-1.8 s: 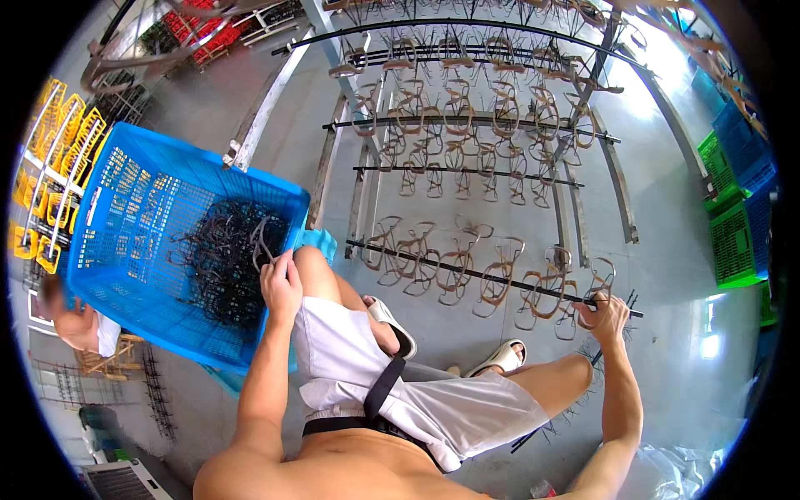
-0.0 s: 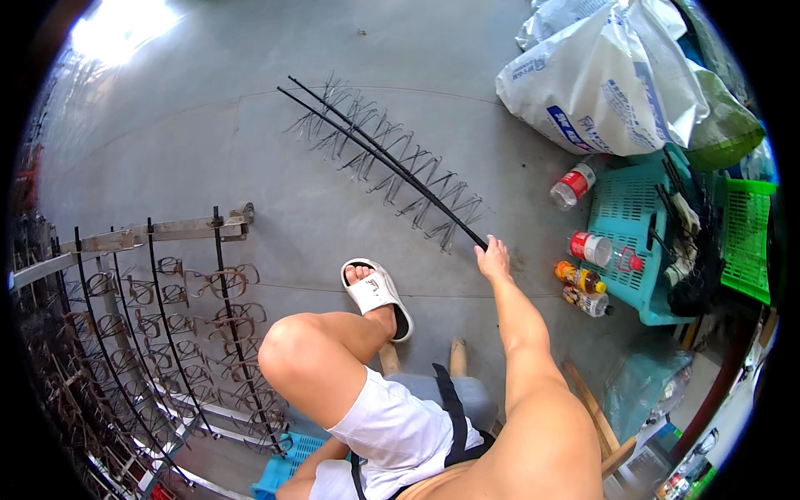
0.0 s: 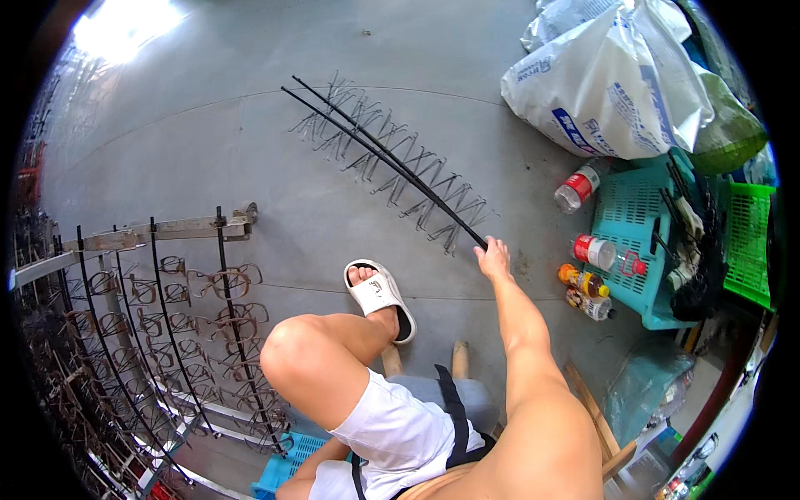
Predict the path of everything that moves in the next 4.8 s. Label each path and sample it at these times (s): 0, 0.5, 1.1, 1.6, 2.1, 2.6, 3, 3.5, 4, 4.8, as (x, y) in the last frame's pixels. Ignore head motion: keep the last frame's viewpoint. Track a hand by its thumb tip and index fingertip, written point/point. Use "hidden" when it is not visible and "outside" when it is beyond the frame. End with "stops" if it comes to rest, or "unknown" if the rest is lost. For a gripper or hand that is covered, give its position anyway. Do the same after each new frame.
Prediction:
black rod with wire hooks: (400, 164) (383, 154) (401, 106) (453, 54) (401, 184) (244, 450) (236, 415) (220, 365) stops
black rod with wire hooks: (380, 156) (363, 148) (367, 171) stops
brown eyeglass frame: hidden hidden hidden hidden hidden outside outside outside outside (199, 431)
left hand: (269, 497)/(270, 499) outside outside outside outside/(294, 499) outside (262, 496)/(254, 494) outside outside outside
right hand: (481, 248)/(490, 240) (461, 235)/(469, 245) (472, 215)/(481, 227) (526, 229)/(533, 236) (692, 304)/(700, 302) (284, 388)/(273, 392) (196, 301)/(181, 273) (164, 258)/(151, 244) outside/(241, 485) (203, 436)/(192, 426)

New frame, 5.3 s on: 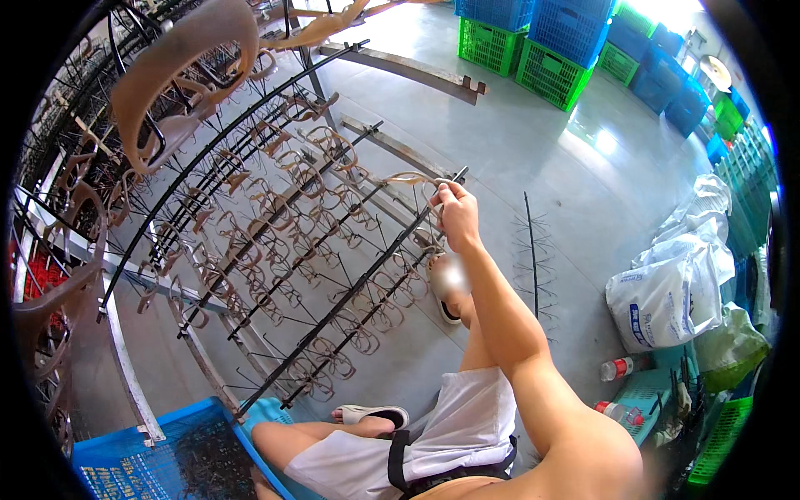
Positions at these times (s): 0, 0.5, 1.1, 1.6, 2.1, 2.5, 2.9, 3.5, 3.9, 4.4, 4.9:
brown eyeglass frame: (419, 194) (416, 192) (410, 200) (401, 207) (405, 215) (408, 218) stops
left hand: (255, 464)/(247, 469) (243, 465)/(244, 467) (246, 468)/(247, 467) (249, 465)/(249, 465) (254, 465)/(254, 463) (252, 464)/(254, 464) (240, 423)/(225, 410) (238, 411)/(233, 409) stops
right hand: (442, 185)/(433, 184) (442, 184)/(432, 183) (430, 190)/(424, 192) (420, 200)/(415, 199) (424, 203)/(421, 200) (424, 204)/(421, 202) (423, 202)/(418, 201) (422, 206)/(417, 207) (420, 206)/(415, 205) (419, 209)/(415, 205) (425, 196)/(419, 200)

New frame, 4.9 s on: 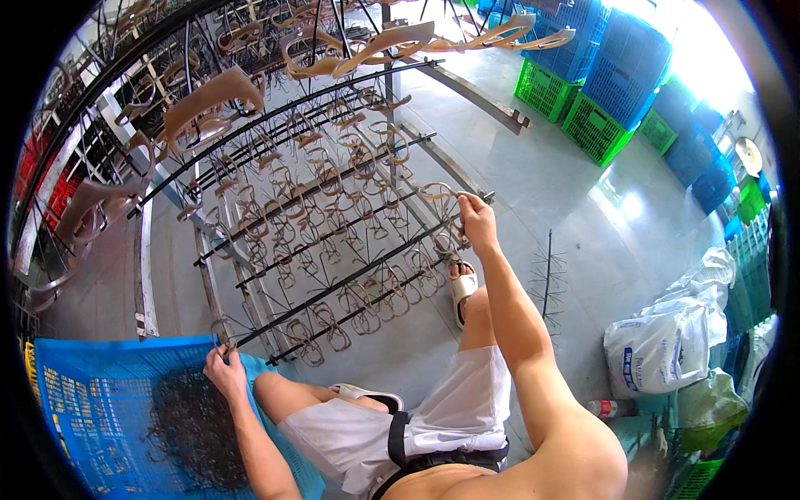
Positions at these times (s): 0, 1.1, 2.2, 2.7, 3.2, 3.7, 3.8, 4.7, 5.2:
brown eyeglass frame: (222, 339) (209, 381) (379, 311) (421, 222) (423, 223) (421, 221) (419, 221) (412, 227) (413, 226)
left hand: (230, 351)/(224, 350) (235, 384)/(231, 383) (225, 383)/(220, 384) (201, 407)/(198, 407) (213, 425)/(216, 421) (217, 430)/(220, 429) (219, 431)/(221, 430) (223, 429)/(229, 427) (212, 429)/(219, 431)
right hand: (461, 197)/(455, 200) (429, 253)/(437, 234) (383, 309)/(379, 314) (442, 221)/(436, 218) (443, 223)/(435, 222) (440, 219)/(433, 218) (438, 220)/(431, 219) (424, 230)/(420, 225) (431, 223)/(428, 220)

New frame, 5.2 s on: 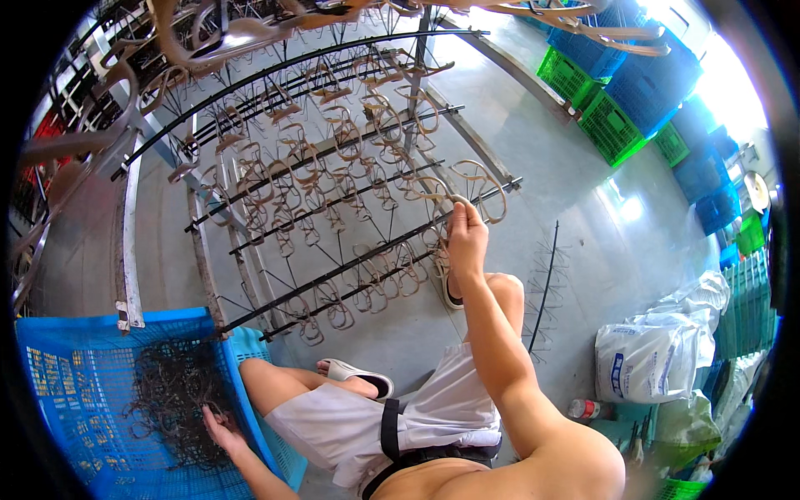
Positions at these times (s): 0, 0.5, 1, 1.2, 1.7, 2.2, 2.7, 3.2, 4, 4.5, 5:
brown eyeglass frame: hidden (314, 402) (427, 227) (410, 224) (402, 221) (394, 225) stops
brown eyeglass frame: hidden (285, 418) (292, 372) (284, 380) (265, 408) (274, 394) (289, 388) (302, 380) (298, 319) (393, 258) (355, 244)
left hand: (201, 409)/(209, 409) (288, 411)/(285, 397) (257, 399)/(267, 397) (260, 405)/(264, 408) (235, 416)/(236, 418) (248, 401)/(249, 396) (252, 398)/(253, 391) (264, 387)/(266, 379) (298, 366)/(285, 366) (218, 364)/(205, 360) (232, 393)/(222, 378)
right hand: (461, 206)/(456, 201) (325, 391)/(310, 373) (455, 235)/(444, 244) (428, 230)/(419, 230) (425, 225)/(413, 226) (414, 231)/(404, 236) (409, 230)/(402, 227) (413, 231)/(413, 228) (315, 357)/(338, 308) (406, 244)/(396, 248) (376, 243)/(365, 239)

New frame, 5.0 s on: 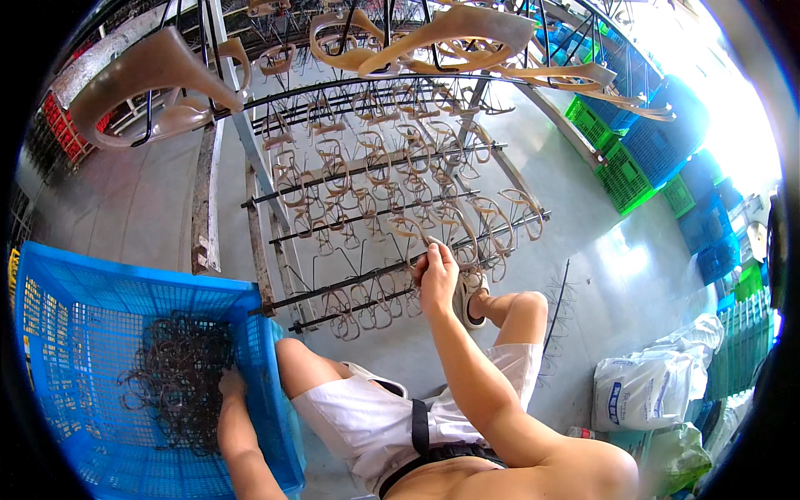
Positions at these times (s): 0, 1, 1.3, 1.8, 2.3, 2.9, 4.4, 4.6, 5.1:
brown eyeglass frame: hidden (231, 377) (273, 393) (312, 376) (368, 257) (361, 263) stops
brown eyeglass frame: hidden (191, 358) (209, 350) (248, 331) (260, 349) (267, 344) (309, 359) (331, 400) (326, 276)
brown eyeglass frame: hidden hidden hidden hidden hidden hidden (285, 365) (293, 358) (228, 366)
left hand: (241, 383)/(232, 366) (193, 360)/(200, 358) (211, 368)/(225, 355) (271, 350)/(269, 339) (252, 364)/(271, 353) (262, 369)/(274, 362) (285, 381)/(292, 373) (315, 394)/(311, 387) (241, 378)/(237, 366)
right hand: (435, 245)/(425, 241) (420, 252)/(424, 242) (344, 341)/(344, 305) (348, 376)/(335, 367) (384, 265)/(379, 260) (378, 270)/(373, 259) (373, 285)/(379, 261) (338, 380)/(325, 369) (335, 283)/(334, 276)

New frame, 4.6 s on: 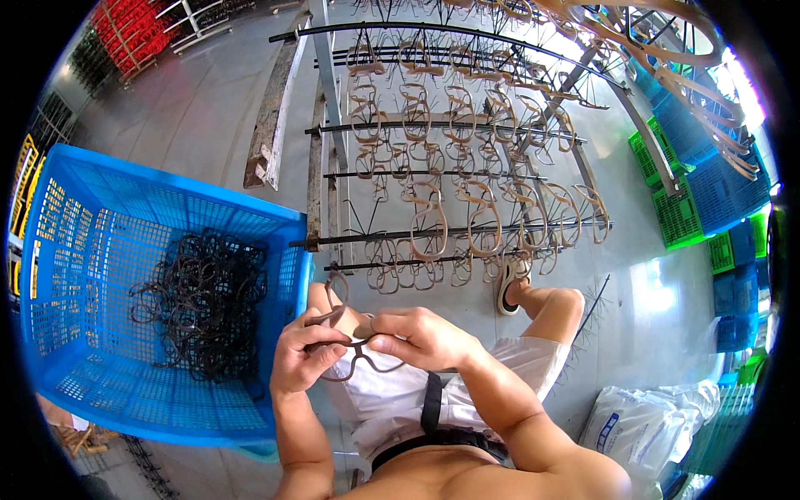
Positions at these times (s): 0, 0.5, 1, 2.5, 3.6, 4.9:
brown eyeglass frame: (358, 356) (382, 224) (379, 222) (362, 227) hidden hidden
brown eyeglass frame: (330, 304) (253, 296) (259, 313) (262, 267) hidden (653, 253)
left hand: (344, 348)/(342, 339) (264, 312)/(263, 298) (263, 320)/(260, 310) (292, 270)/(279, 283) (323, 241)/(320, 232) (257, 332)/(253, 337)
right hand: (375, 339)/(364, 324) (393, 233)/(391, 226) (390, 230)/(377, 231) (463, 344)/(459, 333) (589, 227)/(584, 218) (656, 274)/(658, 269)

